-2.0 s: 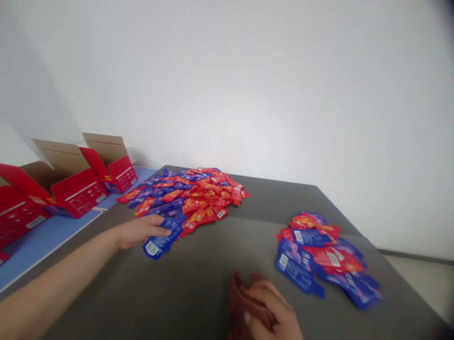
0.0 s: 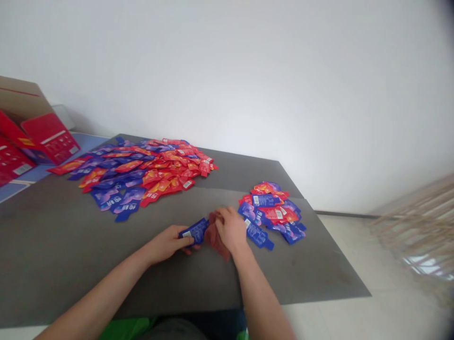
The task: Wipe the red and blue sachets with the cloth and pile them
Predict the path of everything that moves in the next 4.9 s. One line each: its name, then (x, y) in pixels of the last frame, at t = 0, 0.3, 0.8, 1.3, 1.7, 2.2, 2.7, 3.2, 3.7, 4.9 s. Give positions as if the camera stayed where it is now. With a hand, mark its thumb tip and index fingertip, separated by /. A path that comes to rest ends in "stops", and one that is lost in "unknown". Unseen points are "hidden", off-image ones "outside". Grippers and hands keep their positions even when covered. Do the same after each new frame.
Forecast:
brown cloth: (216, 238) (187, 268) (211, 242) (220, 239) (212, 283) (212, 280) (197, 285) (174, 284) (229, 276) (187, 275)
blue sachet: (195, 232) (206, 225) (192, 230) (195, 236) (196, 233) (199, 242) (202, 234) (188, 234) (197, 241) (174, 243)
left hand: (197, 241)/(200, 242) (195, 245)/(195, 247) (195, 242)/(197, 244) (195, 243)/(197, 247) (194, 243)/(195, 247) (190, 258)/(196, 254) (174, 247)/(190, 244) (183, 243)/(190, 239) (186, 252)/(194, 245) (187, 254)/(193, 254)
right hand: (218, 220)/(213, 214) (197, 241)/(189, 234) (215, 226)/(209, 220) (228, 220)/(225, 216) (196, 236)/(207, 256) (203, 238)/(203, 249) (206, 235)/(198, 241) (194, 238)/(188, 245) (236, 239)/(239, 237) (197, 240)/(188, 236)

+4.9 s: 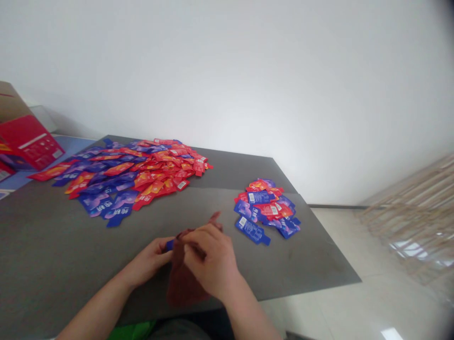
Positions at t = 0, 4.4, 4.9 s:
left hand: (185, 255)/(191, 254) (115, 178)/(112, 178) (111, 178)/(113, 178)

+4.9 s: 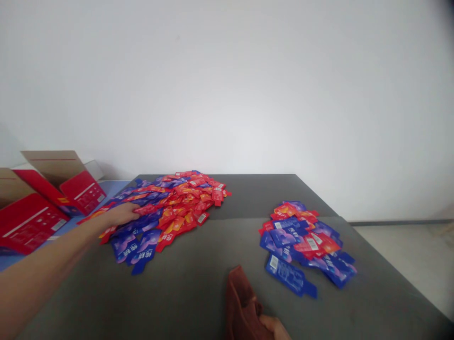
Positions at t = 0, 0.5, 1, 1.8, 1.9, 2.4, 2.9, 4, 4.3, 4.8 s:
brown cloth: hidden (238, 325) (205, 328) (234, 280) (236, 289) (239, 277) (248, 277) outside outside outside
red sachet: hidden hidden (184, 325) (202, 295) (202, 295) (202, 294) (201, 294) (189, 294) (202, 303) (211, 295)

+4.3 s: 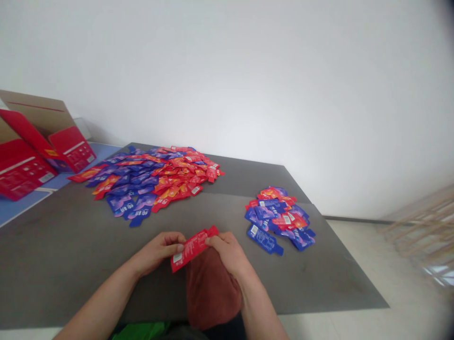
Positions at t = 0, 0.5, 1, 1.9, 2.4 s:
brown cloth: (211, 291) (205, 282) (191, 275) (183, 272) (186, 265)
red sachet: (192, 248) (200, 244) (179, 242) (183, 235) (181, 234)
left hand: (185, 248)/(185, 251) (185, 252)/(193, 247) (190, 251)/(193, 251) (187, 248)/(192, 244) (186, 249)/(192, 245)
right hand: (206, 240)/(208, 255) (213, 239)/(209, 248) (202, 245)/(201, 238) (191, 245)/(189, 242) (196, 241)/(194, 238)

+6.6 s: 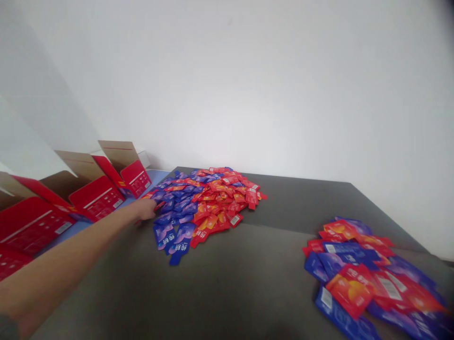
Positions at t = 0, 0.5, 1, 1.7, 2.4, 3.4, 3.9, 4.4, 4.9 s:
red sachet: hidden hidden (186, 238) (275, 322) (271, 319) (265, 314) (263, 313) (267, 319) (268, 327)

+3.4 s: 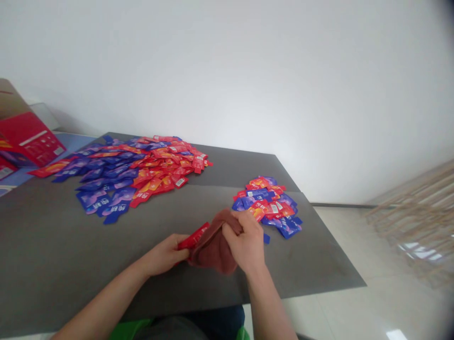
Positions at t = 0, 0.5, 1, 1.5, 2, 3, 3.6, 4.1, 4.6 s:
brown cloth: (216, 246) (210, 259) (215, 277) (202, 293) (201, 285) (218, 272) (211, 266) (214, 275) (217, 273)
left hand: (197, 254)/(201, 257) (195, 255)/(199, 257) (195, 254)/(198, 257) (192, 252)/(196, 251) (189, 245)/(194, 247) (192, 243)/(200, 236) (191, 241)/(199, 240) (193, 245)/(199, 247) (194, 245)/(199, 248)
right hand: (224, 227)/(220, 222) (216, 238)/(211, 234) (224, 243)/(222, 226) (199, 256)/(198, 222) (207, 242)/(196, 232) (206, 224)/(210, 230) (217, 229)/(221, 226) (213, 230)/(210, 233) (217, 230)/(221, 230)

